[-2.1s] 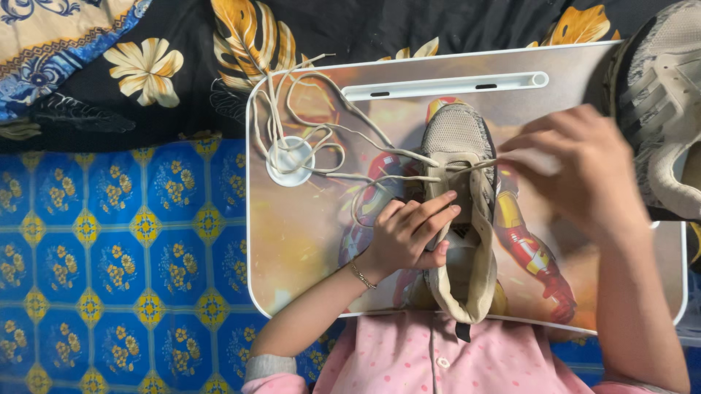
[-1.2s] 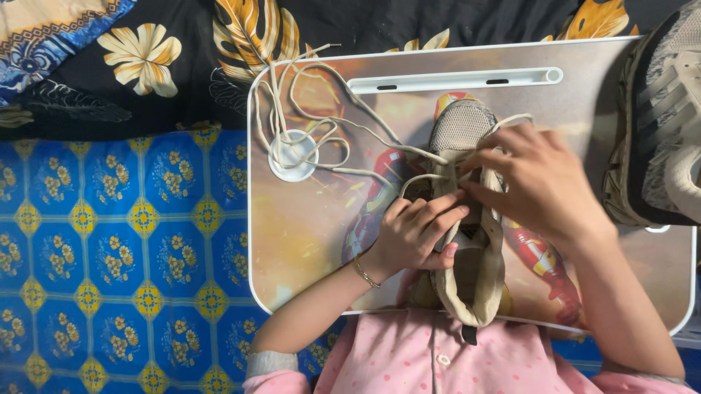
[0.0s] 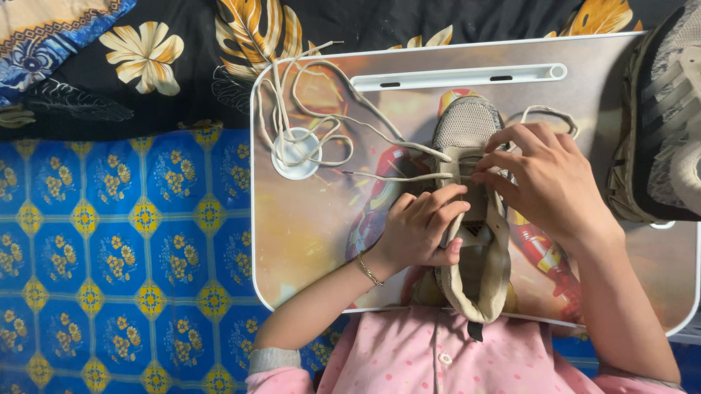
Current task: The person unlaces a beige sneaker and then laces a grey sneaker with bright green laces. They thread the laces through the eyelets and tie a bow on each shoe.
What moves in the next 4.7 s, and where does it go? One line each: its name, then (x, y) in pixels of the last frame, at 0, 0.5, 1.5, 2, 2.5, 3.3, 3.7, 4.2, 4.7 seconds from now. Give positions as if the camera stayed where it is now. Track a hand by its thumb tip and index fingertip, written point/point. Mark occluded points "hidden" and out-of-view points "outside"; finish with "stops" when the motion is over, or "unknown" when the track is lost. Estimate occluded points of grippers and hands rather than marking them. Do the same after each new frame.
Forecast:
beige shoelace: (434, 153) (439, 154) (441, 154) (439, 154) (408, 149) (473, 134) (485, 121) (481, 115) (468, 70)
left hand: (461, 235)/(462, 201) (462, 236)/(462, 202) (463, 233)/(467, 201) (471, 246)/(477, 206) (474, 174)/(472, 173) (482, 101)/(480, 108) (496, 86)/(496, 82) (488, 246)/(509, 221) (473, 238)/(485, 224)
right hand: (487, 183)/(483, 169) (564, 154)/(583, 145) (516, 199)/(496, 178) (627, 179)/(629, 150) (477, 254)/(480, 238) (478, 265)/(462, 235) (511, 174)/(518, 126) (466, 136)/(463, 130) outside

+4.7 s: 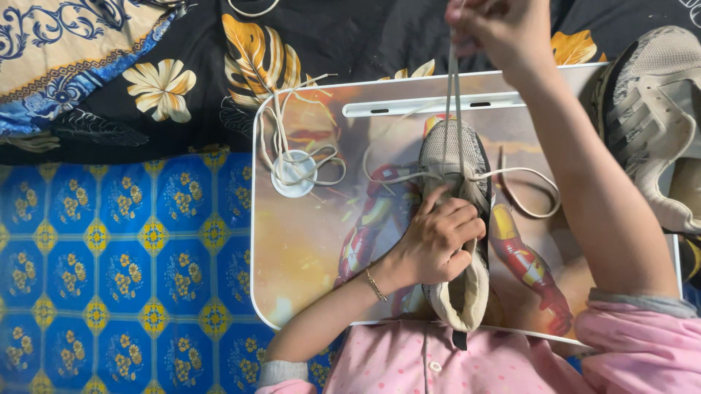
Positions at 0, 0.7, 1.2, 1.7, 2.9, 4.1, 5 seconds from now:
beige shoelace: (453, 98) (428, 129) (438, 98) (448, 86) (434, 90) (414, 108) (402, 99)
right hand: (450, 22)/(449, 20) (439, 157)/(451, 152) (442, 84)/(440, 94) (444, 23)/(446, 35) (428, 112)/(431, 112) (432, 157)/(447, 153) (406, 126)/(411, 121)

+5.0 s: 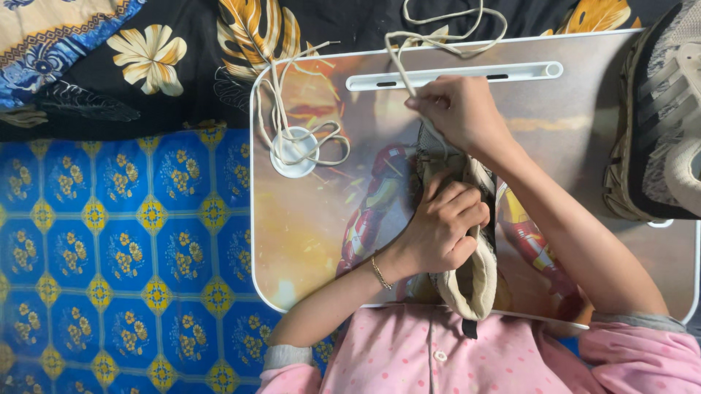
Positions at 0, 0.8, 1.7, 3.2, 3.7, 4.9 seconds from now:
beige shoelace: (407, 74) (413, 75) (410, 77) (419, 75) (430, 65) (448, 52)
left hand: (468, 237)/(475, 224) (471, 237)/(478, 225) (469, 239)/(478, 225) (448, 238)/(443, 230) (444, 239)/(438, 231) (457, 239)/(456, 234)
right hand: (411, 105)/(417, 98) (484, 163)/(485, 153) (449, 166)/(452, 151) (458, 161)/(456, 154) (476, 164)/(472, 159) outside

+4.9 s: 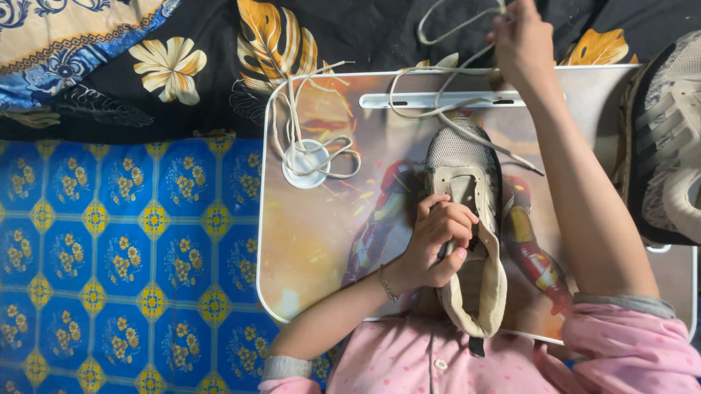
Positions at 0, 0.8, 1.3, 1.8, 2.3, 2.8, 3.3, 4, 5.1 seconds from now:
beige sneaker: (466, 224) (453, 235) (453, 235) (453, 235) (453, 235) (453, 235) (453, 235) (556, 199) (648, 171)
beige shoelace: (455, 77) (531, 146) (396, 167) (484, 156) (420, 147) (328, 162) (312, 132) stops
left hand: (463, 249)/(463, 244) (463, 151)/(461, 164) (327, 73)/(340, 99) (480, 182)/(492, 148) (376, 126)/(408, 141) (305, 92)/(269, 69) (372, 172)/(326, 127) (531, 253)/(525, 181) (586, 213)/(552, 151)
right hand: (502, 19)/(505, 16) (582, 163)/(572, 156) (467, 257)/(479, 247) (473, 208)/(492, 200) (455, 194)/(464, 193) (379, 217)/(401, 213) (468, 263)/(459, 228) (659, 245)/outside (562, 248)/(627, 244)

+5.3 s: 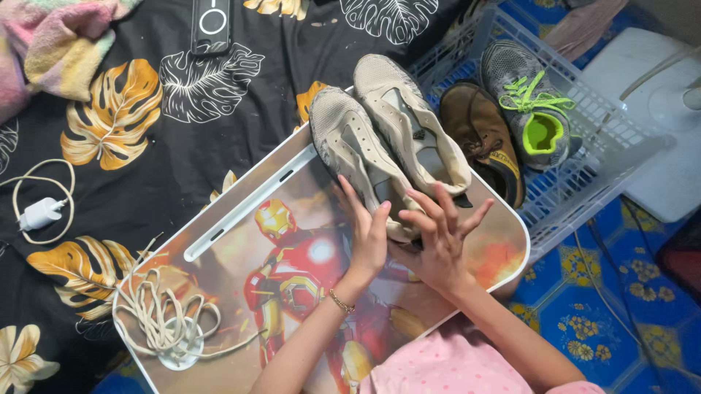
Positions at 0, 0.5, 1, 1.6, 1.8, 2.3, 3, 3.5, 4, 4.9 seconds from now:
beige sneaker: (364, 166) (314, 181) stops
grey sneaker with green lining: (526, 104) (533, 102) (556, 93) (386, 186) (311, 256) (306, 270) (286, 283) (283, 284) (291, 283) (302, 278)
bright green shoelace: (530, 96) (530, 96) (570, 78) (389, 168) (315, 239) (305, 270) (295, 283) (291, 280) (287, 276) (299, 278)
left hand: (386, 203)/(339, 178) (492, 268)/(512, 228) (484, 262)/(485, 218) (326, 291)/(290, 236) (269, 299)/(254, 253) (308, 295)/(256, 266) (304, 301)/(229, 288) (296, 307)/(283, 299) (298, 301)/(288, 299) (258, 357)/(269, 323)
right hand: (384, 237)/(406, 213) (534, 159)/(574, 123) (555, 143)/(600, 127) (448, 282)/(478, 213) (361, 330)/(372, 275) (359, 331)/(341, 296) (378, 214)/(371, 201) (337, 279)/(324, 268) (295, 238)/(301, 229) (337, 268)/(329, 273)

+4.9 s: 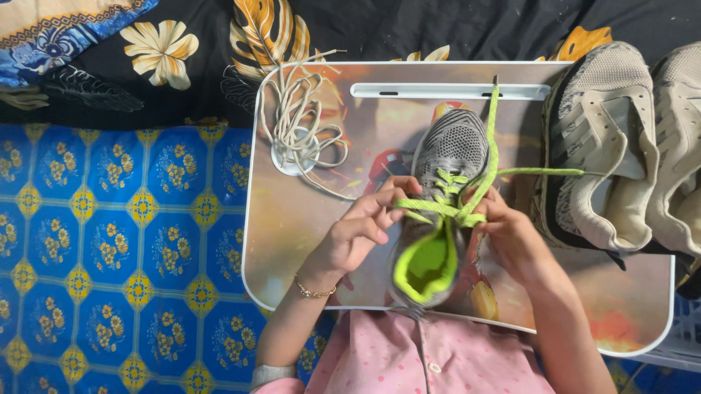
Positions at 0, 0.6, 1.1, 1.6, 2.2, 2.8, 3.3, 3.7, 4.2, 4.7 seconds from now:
bright green shoelace: (449, 206) (455, 188) (441, 199) (440, 200) (442, 190) (446, 187) (449, 197) (447, 196) (442, 194) (437, 193)
left hand: (373, 237)/(402, 219) (319, 206)/(341, 209) (224, 169)/(227, 170) (177, 219)/(159, 220) (419, 238)/(446, 192) (454, 234)/(462, 209) (449, 206)/(438, 207) (458, 232)/(438, 218) (413, 185)/(403, 163) (378, 158)/(367, 153)
right hand: (484, 227)/(466, 223) (634, 201)/(600, 206) outside (643, 221)/outside (465, 232)/(476, 221) (467, 226)/(482, 216) stops

